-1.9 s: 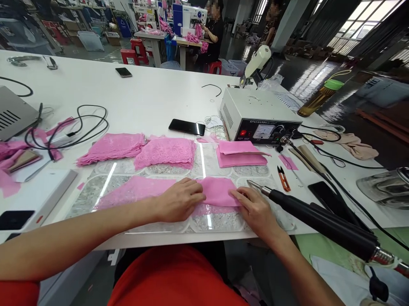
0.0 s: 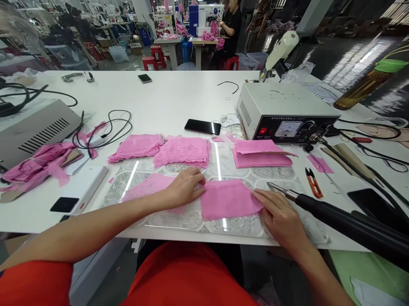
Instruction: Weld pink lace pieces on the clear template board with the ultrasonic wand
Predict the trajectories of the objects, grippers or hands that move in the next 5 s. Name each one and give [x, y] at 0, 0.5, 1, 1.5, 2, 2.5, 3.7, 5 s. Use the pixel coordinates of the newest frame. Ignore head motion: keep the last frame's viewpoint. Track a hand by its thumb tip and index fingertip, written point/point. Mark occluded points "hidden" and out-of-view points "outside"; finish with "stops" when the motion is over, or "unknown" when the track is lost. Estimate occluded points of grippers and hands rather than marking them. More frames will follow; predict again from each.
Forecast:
pink mesh fabric piece: [229, 199] [228, 197] [216, 188] [217, 188] [217, 187] [217, 187] [217, 188] [215, 201]
pink mesh fabric piece: [153, 188] [153, 188] [153, 188] [153, 188] [153, 188] [153, 188] [153, 188] [165, 190]
left hand: [204, 189]/[202, 187] [210, 185]/[209, 187] [258, 206]/[254, 203] [256, 204]/[255, 206] [258, 202]/[256, 206] [254, 198]/[251, 207] [253, 196]/[251, 206] [136, 185]/[137, 191]
right hand: [264, 204]/[250, 192] [264, 203]/[250, 191] [264, 201]/[252, 189] [264, 200]/[253, 189] [263, 201]/[255, 186] [266, 200]/[258, 195] [265, 202]/[263, 204] [192, 209]/[186, 210]

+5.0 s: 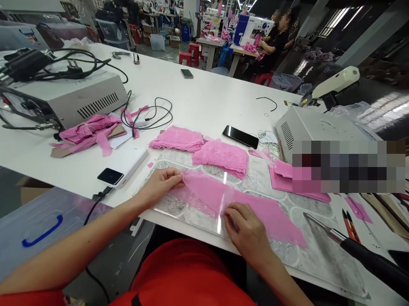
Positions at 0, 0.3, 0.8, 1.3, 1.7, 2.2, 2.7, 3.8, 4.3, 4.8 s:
pink mesh fabric piece: [204, 188] [207, 186] [195, 190] [202, 193] [198, 184] stops
black ultrasonic welding wand: [380, 270] [380, 270] [380, 270] [380, 270] [380, 270] [380, 270] [380, 270] [380, 270] [380, 270] outside
left hand: [188, 176]/[182, 181] [184, 172]/[182, 177] [166, 183]/[167, 189] [185, 202]/[196, 191] [190, 205]/[201, 194] [217, 223]/[230, 207] [275, 243]/[286, 224] [289, 254]/[308, 239] stops
right hand: [230, 214]/[225, 214] [231, 208]/[226, 208] [215, 213]/[210, 215] [225, 209]/[219, 207] [235, 195]/[230, 193] [286, 226]/[280, 216] [330, 253]/[315, 234] [328, 255]/[312, 235] [330, 257]/[315, 238] [366, 260]/[397, 256]

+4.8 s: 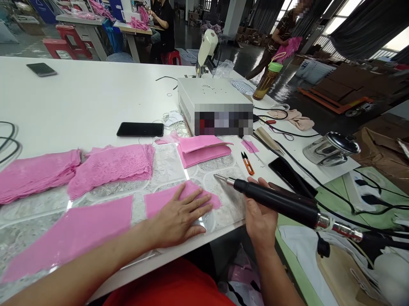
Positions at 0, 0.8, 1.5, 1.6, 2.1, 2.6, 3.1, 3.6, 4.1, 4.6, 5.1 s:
black ultrasonic welding wand: [281, 202] [318, 208] [304, 206] [304, 206] [316, 209] [259, 213] [223, 227] [218, 224] [217, 225] [214, 229] [196, 232]
left hand: [206, 231]/[215, 206] [207, 232]/[214, 206] [208, 231]/[216, 207] [208, 231]/[216, 207] [204, 227]/[212, 201] [131, 234]/[161, 226] [139, 236]/[162, 231] [140, 236]/[161, 229] [142, 235]/[161, 228] [139, 236]/[159, 226] [98, 274]/[119, 245]
right hand: [246, 198]/[260, 181] [320, 207]/[289, 191] [297, 201]/[277, 192] [294, 200]/[276, 193] [311, 211]/[291, 198] [261, 209]/[247, 204] [203, 240]/[187, 221] [199, 237]/[181, 219] [198, 238]/[180, 220] [189, 243]/[178, 230] [173, 248]/[160, 228]

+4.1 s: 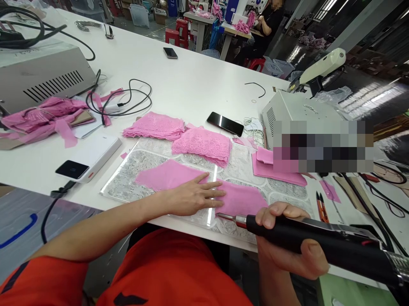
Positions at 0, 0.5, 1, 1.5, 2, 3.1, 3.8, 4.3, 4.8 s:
black ultrasonic welding wand: [325, 243] [323, 246] [304, 236] [289, 227] [288, 225] [286, 226] [204, 192] [164, 178] [157, 177]
left hand: [207, 203]/[222, 207] [207, 202]/[223, 205] [181, 209]/[195, 199] [182, 217]/[196, 202] [183, 217]/[196, 201] [176, 217]/[190, 196] [122, 184]/[147, 180] [124, 185]/[144, 184] [125, 184]/[143, 184]
right hand: [309, 242]/[288, 216] [299, 240]/[284, 223] [290, 234]/[273, 211] [275, 228]/[259, 206] [272, 226]/[257, 204] [269, 223]/[257, 205] [189, 184]/[190, 173] [147, 174]/[150, 165] [142, 174]/[144, 164]

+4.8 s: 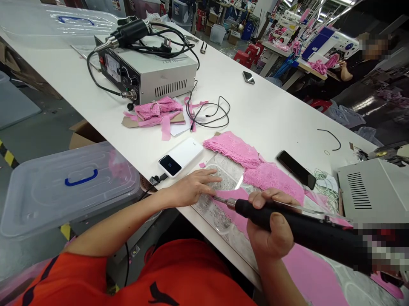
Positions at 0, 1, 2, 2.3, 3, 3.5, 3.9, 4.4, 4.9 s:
black ultrasonic welding wand: [310, 233] [354, 228] [346, 218] [349, 218] outside outside outside outside outside
left hand: [198, 188]/[215, 197] [229, 205]/[241, 203] [233, 207]/[241, 206] [235, 205]/[241, 205] [277, 255]/[280, 247] [273, 256]/[278, 248] [271, 263]/[281, 259] [267, 262]/[279, 259] [266, 262]/[278, 259]
right hand: [272, 211]/[274, 201] [321, 204]/[323, 201] [311, 196]/[312, 196] [315, 195]/[318, 194] [391, 253]/[392, 247] [383, 246]/[384, 245] outside/[406, 263] [399, 271]/[396, 262] [402, 268]/[393, 261]

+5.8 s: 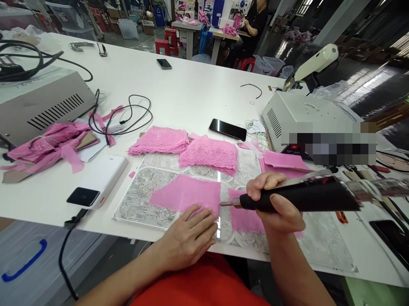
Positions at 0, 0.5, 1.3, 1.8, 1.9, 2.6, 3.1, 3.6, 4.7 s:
black ultrasonic welding wand: [307, 196] [274, 182] [265, 178] [243, 170] [243, 171] [242, 170] [213, 170] [211, 169] [189, 181]
left hand: [214, 239]/[220, 228] [179, 197]/[186, 189] [180, 199]/[185, 191] [181, 199]/[184, 190] [181, 199]/[184, 190] [164, 206]/[169, 201] [156, 216]/[162, 206] [156, 215]/[161, 205] [153, 218]/[158, 209]
right hand: [275, 196]/[270, 189] [246, 173]/[249, 169] [241, 169]/[243, 167] [220, 164]/[224, 162] [221, 164]/[223, 162] [220, 163]/[222, 160] [193, 165]/[196, 162] [190, 165]/[195, 164] [167, 179]/[173, 174]

